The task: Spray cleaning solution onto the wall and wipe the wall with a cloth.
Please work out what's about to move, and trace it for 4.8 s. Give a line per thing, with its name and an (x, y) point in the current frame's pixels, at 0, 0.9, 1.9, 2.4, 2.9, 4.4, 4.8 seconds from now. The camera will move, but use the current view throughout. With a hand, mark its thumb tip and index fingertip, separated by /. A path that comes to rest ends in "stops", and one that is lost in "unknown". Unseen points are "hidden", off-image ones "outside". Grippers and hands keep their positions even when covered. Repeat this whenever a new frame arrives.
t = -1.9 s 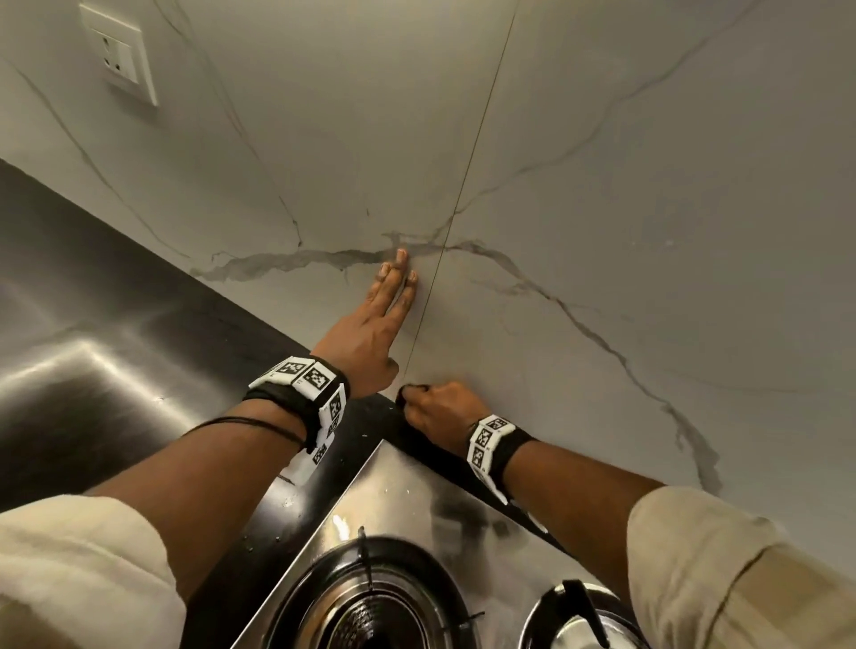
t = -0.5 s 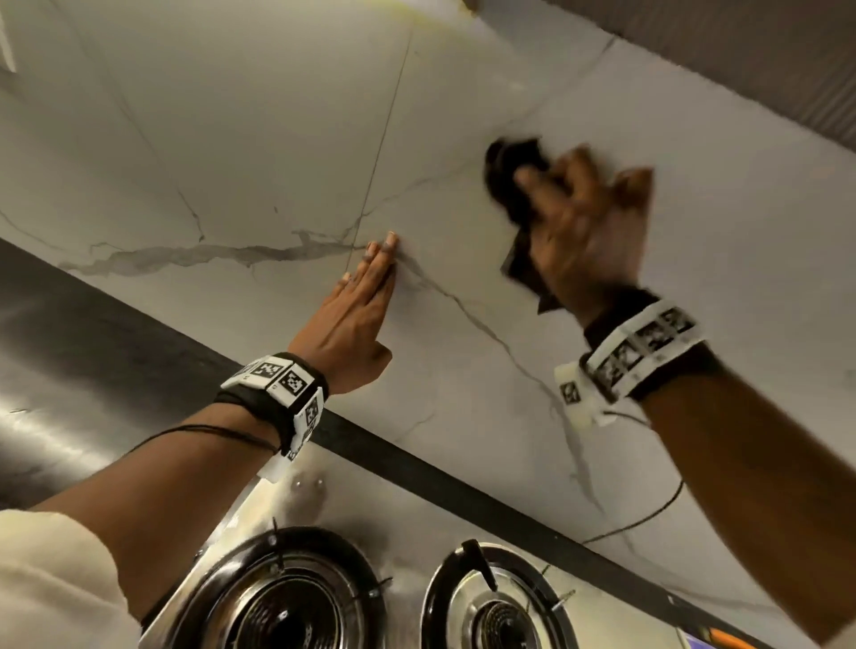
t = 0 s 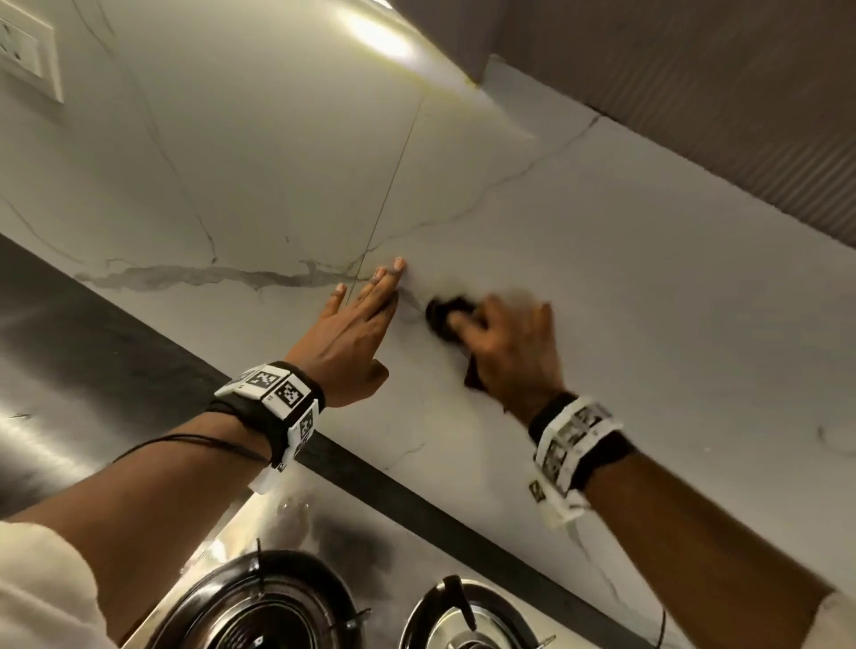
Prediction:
dark cleaning cloth: (455, 325) (590, 132) (475, 402) (516, 340) (406, 499) (547, 387) (741, 196)
left hand: (382, 365)/(396, 282) (412, 366)/(414, 277) (443, 391)/(446, 294) (415, 406)/(433, 320) (415, 406)/(428, 326) (494, 386)/(508, 299) (508, 387)/(530, 298)
right hand: (479, 345)/(462, 312) (630, 135)/(622, 76) (506, 420)/(482, 401) (542, 347)/(522, 332) (441, 513)/(428, 506) (579, 396)/(559, 374) (780, 201)/(771, 145)

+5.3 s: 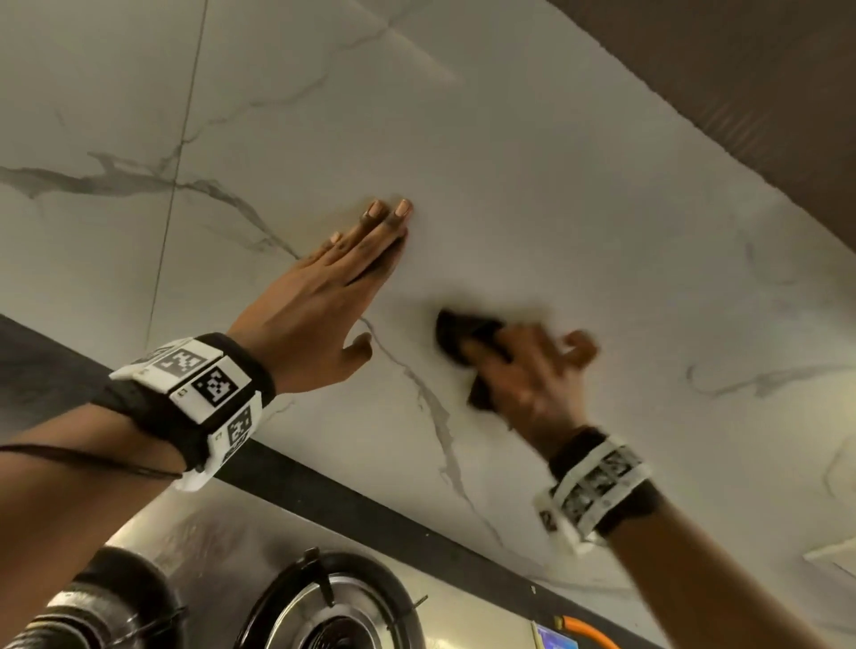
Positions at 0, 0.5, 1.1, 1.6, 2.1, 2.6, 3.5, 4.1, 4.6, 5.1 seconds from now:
dark cleaning cloth: (469, 343) (435, 401) (363, 420) (382, 502) (372, 405) (394, 480) (676, 253) (595, 284) (784, 387) (737, 334)
left hand: (372, 336)/(395, 225) (369, 358)/(395, 257) (370, 357)/(394, 258) (366, 359)/(393, 260) (360, 347)/(397, 257) (366, 359)/(395, 258) (433, 393)/(471, 300) (449, 392)/(500, 294) (464, 386)/(519, 292) (459, 389)/(520, 293)
right hand: (485, 357)/(484, 337) (469, 412)/(444, 395) (401, 422)/(381, 416) (430, 515)/(403, 503) (412, 418)/(392, 403) (436, 489)/(410, 479) (698, 277)/(709, 236) (615, 318)/(619, 270) (787, 391)/outside (719, 372)/(768, 328)

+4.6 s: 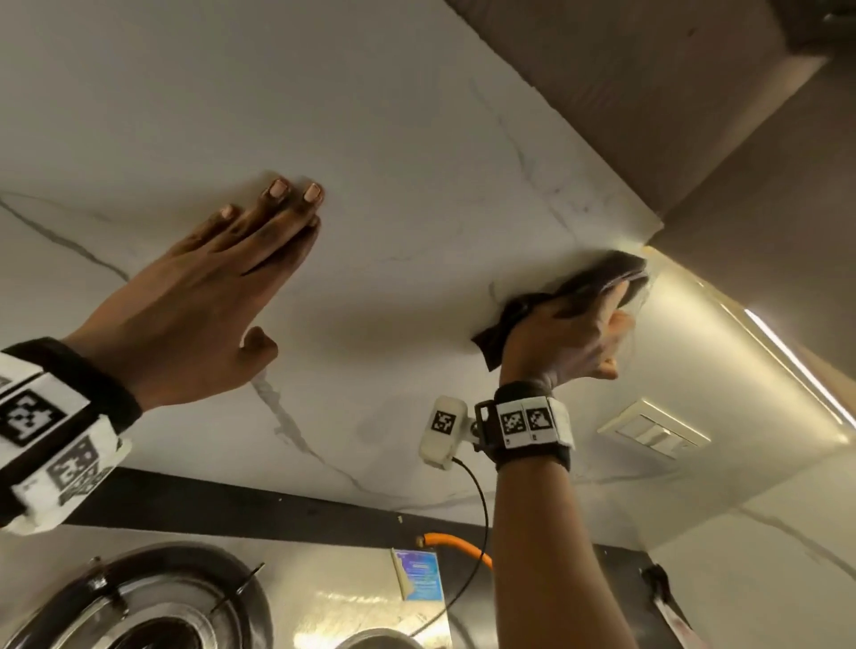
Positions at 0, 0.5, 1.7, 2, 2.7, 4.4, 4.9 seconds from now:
dark cleaning cloth: (568, 293) (529, 248) (428, 240) (597, 263) (563, 365) (346, 459) (370, 465)
left hand: (262, 332)/(302, 213) (260, 337)/(306, 216) (309, 349)/(351, 243) (297, 346)/(346, 247) (278, 350)/(338, 247) (267, 353)/(328, 255) (271, 349)/(326, 253)
right hand: (569, 295)/(620, 273) (517, 285)/(553, 239) (411, 287)/(447, 240) (560, 277)/(618, 261) (546, 362)/(583, 369) (309, 474)/(284, 466) unknown

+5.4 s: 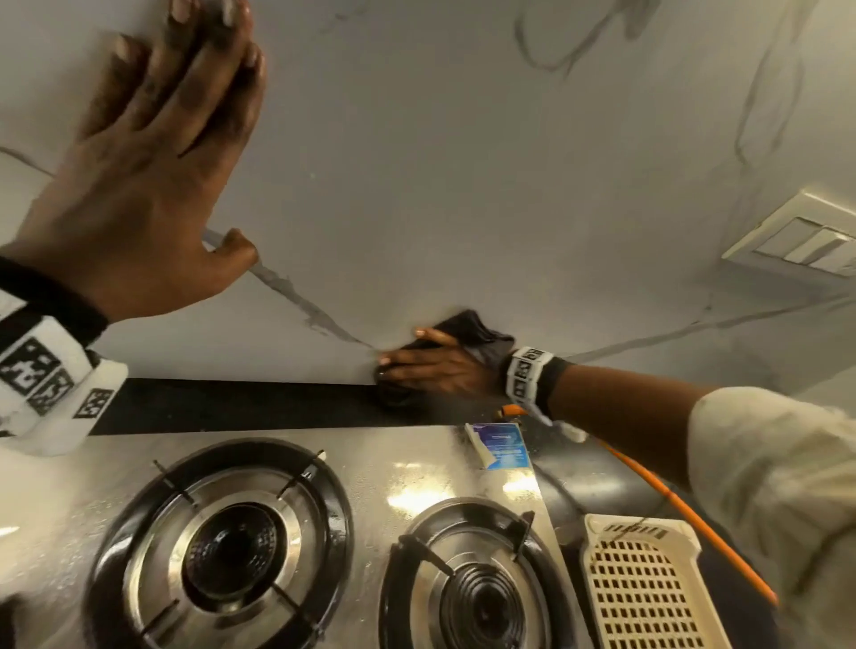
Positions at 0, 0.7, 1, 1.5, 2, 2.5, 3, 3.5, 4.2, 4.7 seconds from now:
dark cleaning cloth: (452, 348) (519, 188) (644, 90) outside outside outside outside outside outside outside
left hand: (248, 218)/(245, 48) (257, 234)/(253, 62) (239, 225)/(250, 59) (273, 235)/(268, 66) (78, 175)/outside outside outside outside outside outside
right hand: (410, 371)/(377, 364) (476, 195)/(540, 143) (607, 88)/(699, 59) outside outside outside unknown

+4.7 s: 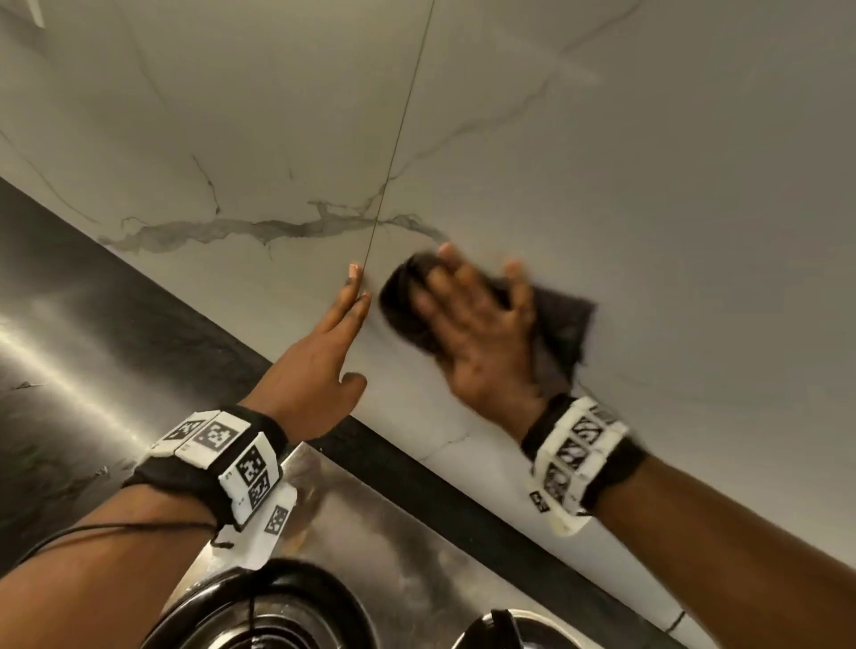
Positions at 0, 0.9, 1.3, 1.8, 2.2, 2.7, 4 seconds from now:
dark cleaning cloth: (484, 314) (717, 582) (635, 557) outside outside outside outside
left hand: (362, 374)/(372, 283) (371, 419)/(383, 331) (243, 478)/(261, 386) outside outside outside unknown
right hand: (447, 326)/(432, 278) (667, 603)/(621, 575) (666, 590)/(650, 531) outside/(528, 620) outside unknown

